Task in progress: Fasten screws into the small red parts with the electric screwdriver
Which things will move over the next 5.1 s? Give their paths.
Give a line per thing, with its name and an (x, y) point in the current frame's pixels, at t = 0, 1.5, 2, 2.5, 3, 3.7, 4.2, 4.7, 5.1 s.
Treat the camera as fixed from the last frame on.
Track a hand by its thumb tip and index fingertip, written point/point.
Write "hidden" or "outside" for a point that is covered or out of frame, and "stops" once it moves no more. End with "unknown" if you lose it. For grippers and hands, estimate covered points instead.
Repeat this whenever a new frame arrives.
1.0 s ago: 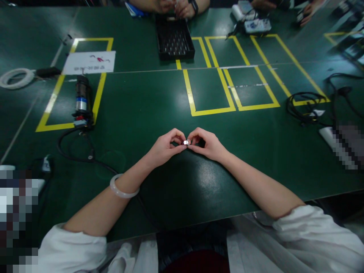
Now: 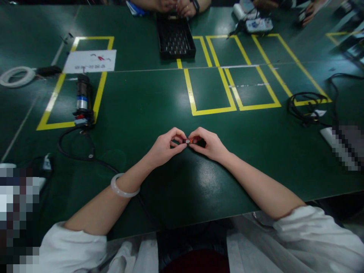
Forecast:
black electric screwdriver with blue band: (83, 99) (115, 98) (179, 116) (187, 120) (188, 120) (189, 120) (175, 112) (105, 97) (83, 97)
small red part: (189, 141) (189, 139) (189, 139) (187, 142) (185, 142) (186, 141) (170, 132) (108, 114) (90, 115)
left hand: (188, 145)/(185, 140) (133, 123)/(120, 107) (176, 144)/(175, 122) (181, 148)/(182, 127) (183, 148)/(182, 128) (186, 145)/(182, 127) (171, 136)/(168, 117) (118, 114)/(101, 102) (100, 114)/(82, 107)

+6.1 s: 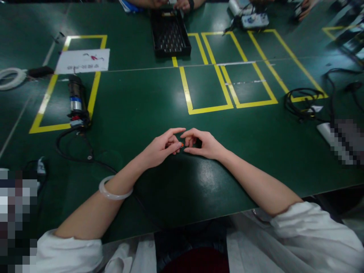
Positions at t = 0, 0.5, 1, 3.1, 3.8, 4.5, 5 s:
black electric screwdriver with blue band: (77, 99) (77, 99) (77, 99) (77, 99) (159, 106) (187, 119) (187, 119)
left hand: (182, 144)/(185, 131) (179, 137)/(182, 138) (185, 146)/(183, 143) (100, 122)/(79, 116) (160, 135)/(153, 116) (180, 147)/(180, 128) (180, 147)/(180, 128)
right hand: (185, 150)/(182, 140) (185, 149)/(183, 145) (184, 145)/(185, 141) (187, 143)/(186, 138) (187, 142)/(186, 138) (185, 145)/(185, 144) (188, 144)/(182, 143)

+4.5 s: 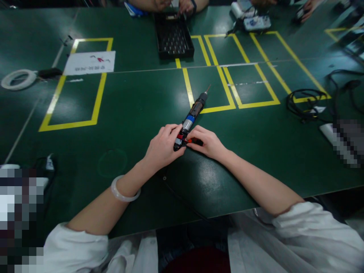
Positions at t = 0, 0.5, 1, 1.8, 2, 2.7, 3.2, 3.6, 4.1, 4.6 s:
black electric screwdriver with blue band: (191, 118) (191, 118) (192, 118) (184, 114) (166, 107) (87, 98) stops
small red part: (188, 141) (187, 141) (186, 140) (177, 136) (160, 127) (94, 115) (97, 114) (91, 112) (187, 144) (188, 143)
left hand: (183, 146)/(183, 127) (182, 146)/(182, 127) (186, 146)/(182, 127) (178, 139)/(175, 121) (164, 131)/(158, 114) (106, 115)/(86, 107) (106, 117)/(93, 113) (99, 114)/(91, 110) (188, 145)/(191, 130) (185, 139)/(187, 141)
right hand: (188, 144)/(188, 143) (191, 143)/(185, 142) (190, 141)/(189, 141) (192, 139)/(190, 138) (192, 139)/(191, 138) (192, 138)/(192, 140) (192, 138)/(192, 140) (192, 138)/(192, 140) (188, 150)/(186, 138) (188, 148)/(188, 144)

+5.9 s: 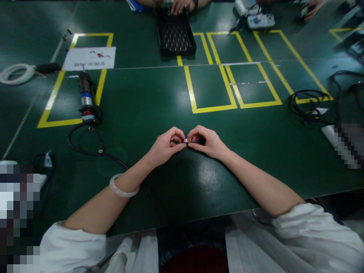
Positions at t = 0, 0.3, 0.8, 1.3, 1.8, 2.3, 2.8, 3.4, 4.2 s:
black electric screwdriver with blue band: (86, 95) (86, 95) (86, 95) (103, 94) (176, 108) (188, 115) (189, 115) (190, 115) (150, 98)
small red part: (187, 140) (189, 137) (189, 136) (189, 135) (191, 134) (189, 138) (187, 137) (187, 136) (149, 119)
left hand: (188, 146)/(184, 140) (180, 137)/(178, 129) (109, 119)/(87, 110) (124, 120)/(108, 108) (177, 138)/(171, 119) (183, 144)/(182, 124) (183, 144)/(181, 123) (188, 141)/(181, 123) (153, 121)/(144, 105)
right hand: (189, 145)/(189, 140) (191, 141)/(190, 137) (191, 140)/(191, 136) (191, 139)/(191, 135) (191, 138)/(193, 134) (190, 142)/(189, 140) (191, 139)/(188, 138) stops

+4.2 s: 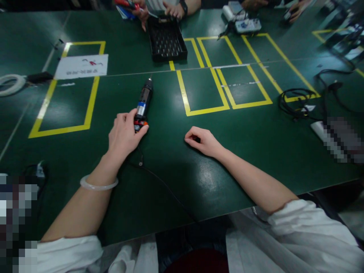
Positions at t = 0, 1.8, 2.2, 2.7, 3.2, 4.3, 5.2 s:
black electric screwdriver with blue band: (142, 104) (68, 104) stops
small red part: (143, 124) (70, 115) (165, 119) (184, 139) (187, 137) (184, 137) (184, 136)
left hand: (147, 126)/(137, 110) (78, 118)/(69, 112) (164, 121)/(168, 119) (183, 134)/(186, 132) (187, 139)/(184, 138) (185, 141)/(181, 136) (105, 119)/(79, 107)

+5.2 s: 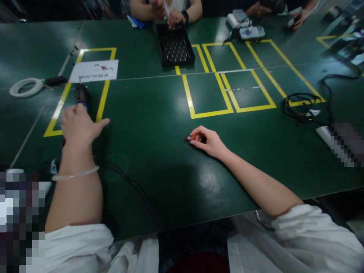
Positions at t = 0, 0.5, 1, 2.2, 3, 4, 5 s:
black electric screwdriver with blue band: (83, 103) hidden hidden (189, 117) (191, 120) (191, 120) (100, 103)
small red part: (189, 138) (188, 138) (190, 138) (190, 137) (188, 141) (187, 139) (100, 119)

